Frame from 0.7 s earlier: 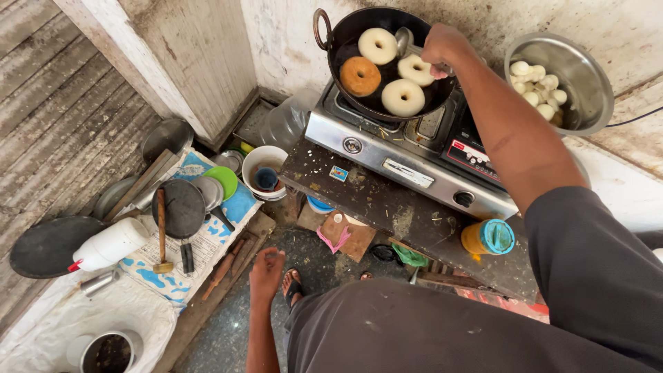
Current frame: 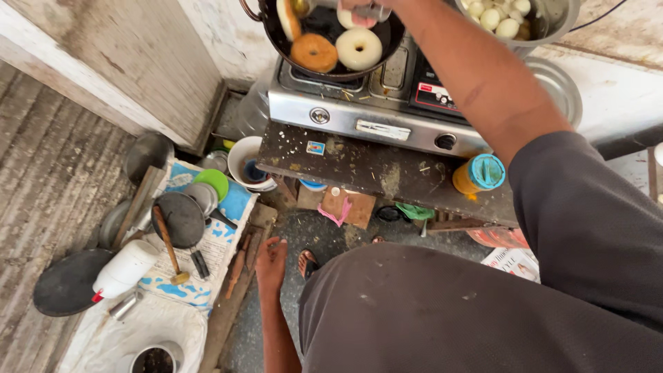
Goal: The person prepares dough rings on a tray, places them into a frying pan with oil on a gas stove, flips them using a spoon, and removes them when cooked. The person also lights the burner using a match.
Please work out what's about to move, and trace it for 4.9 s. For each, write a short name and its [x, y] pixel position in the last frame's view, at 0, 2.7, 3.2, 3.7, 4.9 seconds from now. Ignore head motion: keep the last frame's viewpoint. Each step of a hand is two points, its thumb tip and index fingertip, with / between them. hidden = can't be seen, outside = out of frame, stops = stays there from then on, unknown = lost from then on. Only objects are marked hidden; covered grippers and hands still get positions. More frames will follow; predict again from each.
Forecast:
steel ladle spoon: [329, 4] hidden outside outside [328, 20]
fried dough ring: [289, 16] hidden [302, 33] stops
fried dough ring: [350, 18] [350, 18] [350, 18] [303, 14] [322, 25]
left hand: [284, 242]/[277, 240] [286, 220]/[277, 218] [295, 245]/[287, 242] [275, 259]/[267, 256] [281, 237]/[273, 233]
right hand: [345, 10]/[344, 10] [416, 4]/[416, 3] [398, 13]/[401, 15] [377, 1]/[379, 0] [360, 45]/[349, 26]

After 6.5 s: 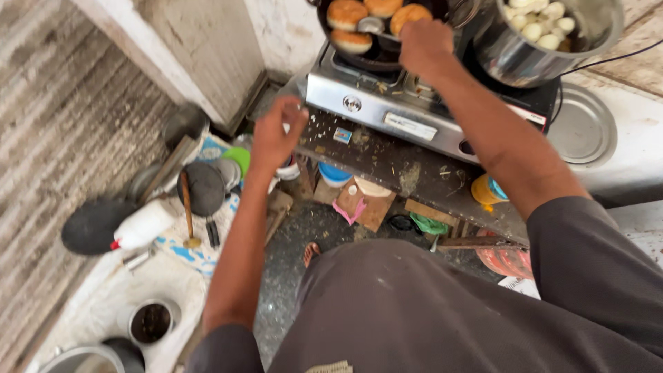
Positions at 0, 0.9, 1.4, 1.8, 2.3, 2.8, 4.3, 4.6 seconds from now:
steel ladle spoon: [387, 34] [407, 21] [398, 35] [393, 25] [407, 33] hidden [430, 171] [454, 248]
left hand: [306, 114]/[296, 102] [300, 144]/[289, 133] [303, 155]/[293, 145] [311, 159]/[302, 148] [321, 194]/[312, 187] [340, 204]/[331, 197] [316, 272]/[305, 270] [306, 317]/[297, 317]
right hand: [410, 49]/[410, 41] [418, 40]/[417, 32] [420, 44]/[413, 34] [414, 38]/[409, 29] [431, 48]/[424, 34] [435, 70]/[436, 63] [450, 189]/[453, 175] [416, 228]/[412, 208]

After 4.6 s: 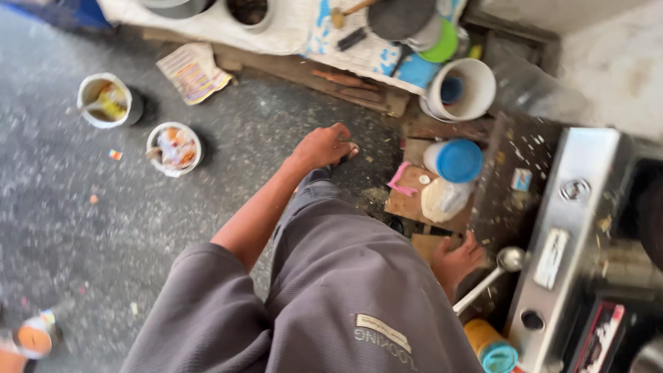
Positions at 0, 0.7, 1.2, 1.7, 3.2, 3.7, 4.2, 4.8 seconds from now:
pink plastic scraps: [400, 181] [400, 181] [400, 181] [400, 181] [400, 181] [417, 145] [398, 156] [365, 173]
left hand: [350, 145]/[344, 136] [198, 172]/[191, 164] [206, 157]/[202, 146] [270, 119]/[276, 106] [400, 185]/[405, 181] [403, 198]/[401, 189] [389, 204]/[388, 204] [390, 241]/[390, 236]
right hand: [447, 238]/[470, 231] [334, 150]/[343, 124] [286, 187]/[292, 181] [365, 205]/[368, 204] [336, 235]/[336, 234] [323, 224]/[325, 221] [327, 240]/[328, 239] [377, 252]/[385, 250]

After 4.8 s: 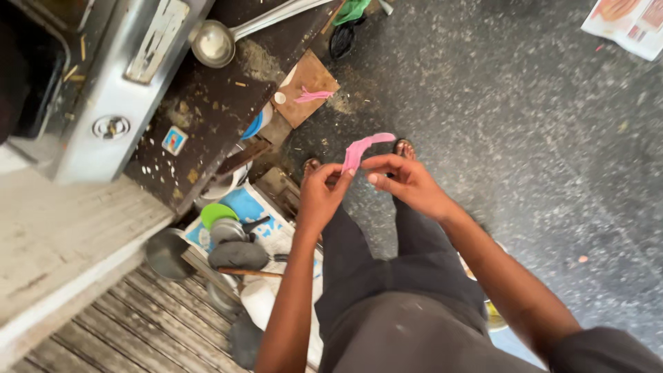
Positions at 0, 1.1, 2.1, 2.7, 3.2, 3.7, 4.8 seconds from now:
pink plastic scraps: [359, 149] [324, 51] [285, 218] [261, 245] [254, 256] [203, 216] [194, 119]
round silver stove knob: [111, 127] [111, 127] [111, 127] [111, 127] [111, 127] [111, 127] [185, 117]
left hand: [353, 171]/[350, 171] [321, 59]/[314, 57] [280, 232]/[274, 227] [249, 250]/[248, 240] [234, 271]/[227, 267] [156, 251]/[165, 241] [133, 240]/[139, 231]
right hand: [377, 179]/[369, 163] [411, 198]/[407, 194] [291, 250]/[272, 228] [253, 263]/[248, 255] [251, 263]/[242, 254] [197, 224]/[195, 216] [187, 112]/[190, 119]

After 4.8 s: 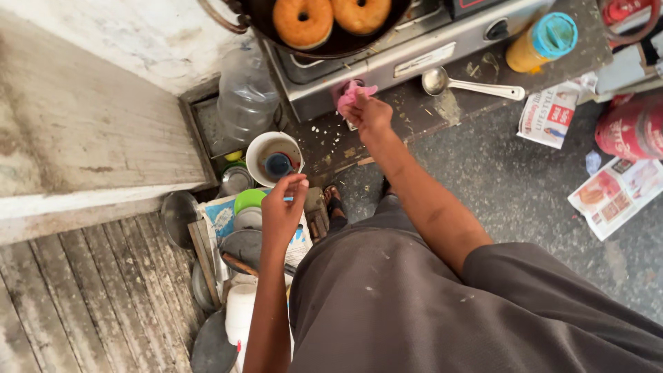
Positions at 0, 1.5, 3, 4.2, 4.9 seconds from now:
pink plastic scraps: [352, 98] [389, 94] [377, 81] [368, 89] [386, 88]
round silver stove knob: [349, 93] [379, 76] [376, 74] [363, 86] [402, 63]
left hand: [306, 183]/[305, 177] [317, 179]/[315, 174] [322, 180]/[318, 174] [325, 182]/[321, 175] [329, 182]/[326, 176]
right hand: [359, 91]/[353, 97] [403, 84]/[401, 92] [380, 80]/[382, 86] [370, 83]/[362, 82] [382, 84]/[378, 88]

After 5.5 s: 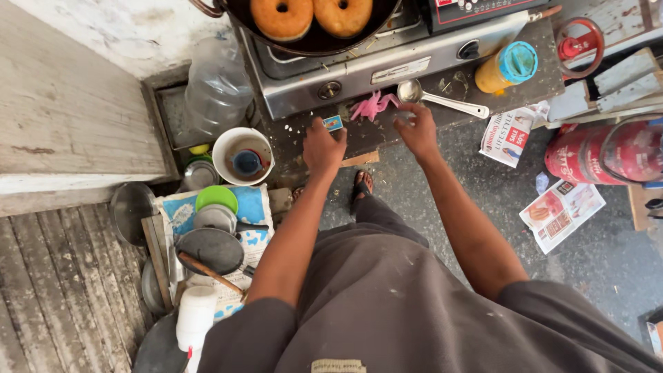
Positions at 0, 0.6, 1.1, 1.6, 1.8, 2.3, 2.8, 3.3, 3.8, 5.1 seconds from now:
small blue matchbox: [333, 123] [376, 143] [400, 176] [397, 196] [405, 195] [487, 203] [465, 211] [430, 225] [409, 230] [408, 241]
matchstick: hidden hidden hidden hidden hidden [502, 166] [481, 174] [462, 181] [445, 167] [409, 192]
left hand: [342, 130]/[320, 123] [376, 153]/[348, 132] [369, 160]/[381, 149] [370, 179]/[378, 164] [376, 183]/[382, 163] [477, 182]/[453, 161] [464, 187]/[443, 172] [425, 206]/[416, 191] [395, 212]/[382, 206] [401, 224]/[376, 236]
right hand: [396, 124]/[401, 108] [411, 157]/[407, 137] [407, 192]/[401, 167] [412, 210]/[405, 201] [420, 213]/[408, 203] [488, 183]/[477, 178] [475, 193]/[469, 183] [459, 200]/[454, 196] [453, 170]/[450, 166] [422, 185]/[419, 181]

